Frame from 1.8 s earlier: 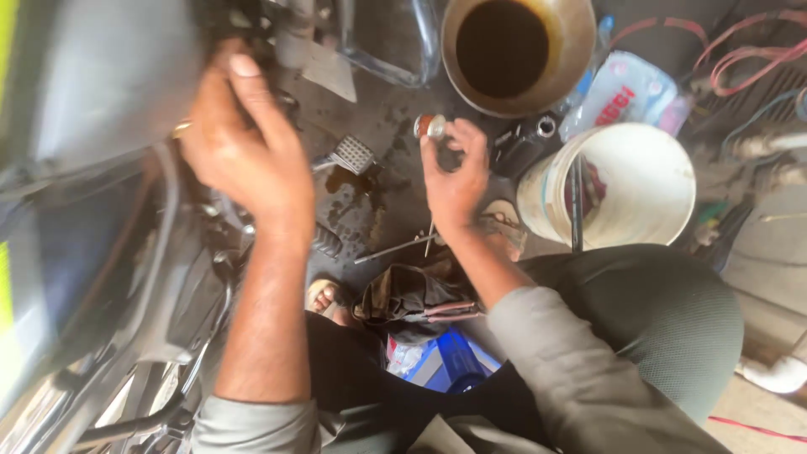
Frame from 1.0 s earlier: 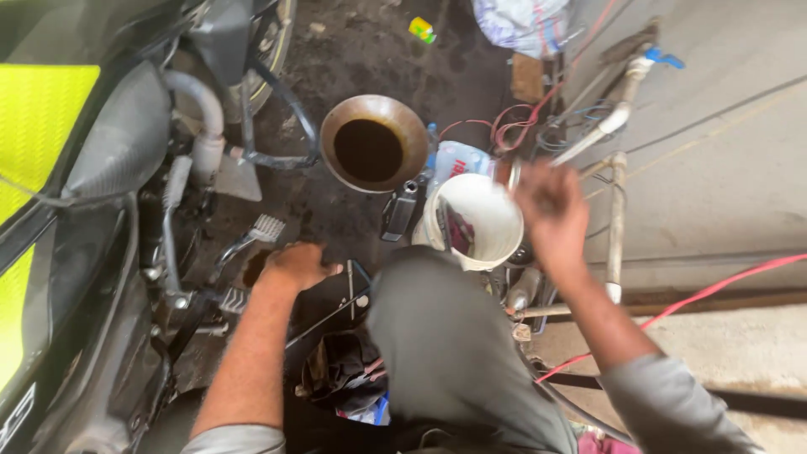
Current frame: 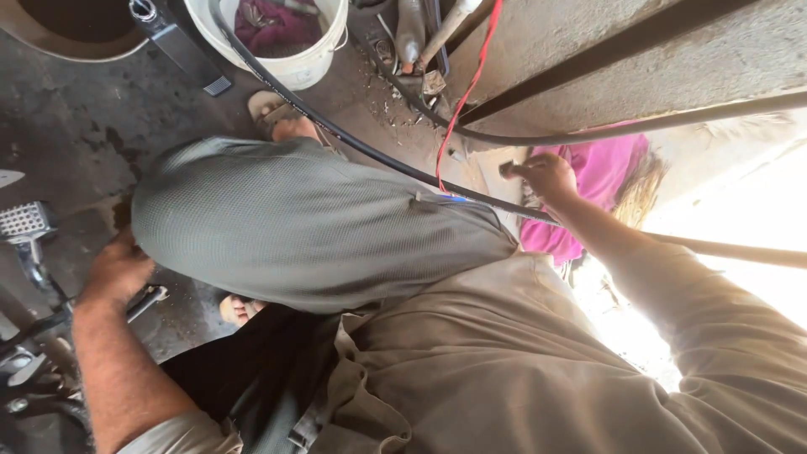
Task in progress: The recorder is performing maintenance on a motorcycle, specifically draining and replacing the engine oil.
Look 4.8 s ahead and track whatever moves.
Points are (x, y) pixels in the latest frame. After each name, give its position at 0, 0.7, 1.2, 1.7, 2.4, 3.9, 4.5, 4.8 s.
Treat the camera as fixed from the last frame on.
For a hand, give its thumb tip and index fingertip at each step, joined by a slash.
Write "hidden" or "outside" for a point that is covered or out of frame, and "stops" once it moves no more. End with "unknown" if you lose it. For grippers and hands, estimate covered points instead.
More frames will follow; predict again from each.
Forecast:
grey cloth rag: (263, 325) (263, 325) (263, 325) (263, 325) (266, 307) (166, 315) (185, 305) (197, 323)
left hand: (163, 242)/(144, 221) (181, 253)/(156, 245) (211, 278)/(189, 271) (222, 278)/(200, 271) (305, 297)/(292, 294) (223, 280)/(220, 264) (203, 299)/(184, 295) (195, 314)/(210, 293)
right hand: (507, 172)/(515, 173) (498, 259)/(510, 262) unknown

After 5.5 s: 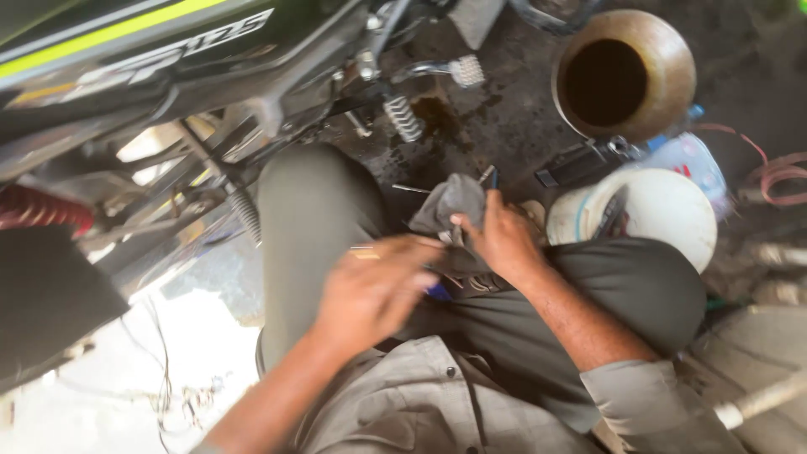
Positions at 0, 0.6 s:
grey cloth rag: (451, 214) (464, 226)
left hand: (427, 278)/(428, 253) (257, 199)/(227, 192)
right hand: (457, 222)/(486, 201) (512, 147)/(528, 105)

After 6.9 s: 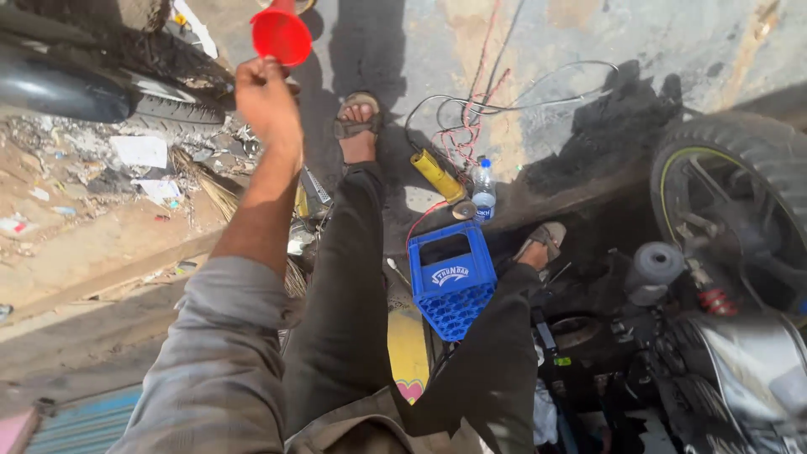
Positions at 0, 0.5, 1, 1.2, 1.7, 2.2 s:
red plastic funnel: (281, 34) (448, 68) outside outside outside outside
left hand: (271, 56)/(275, 62) (416, 93)/(409, 100) outside/(798, 439) outside outside outside

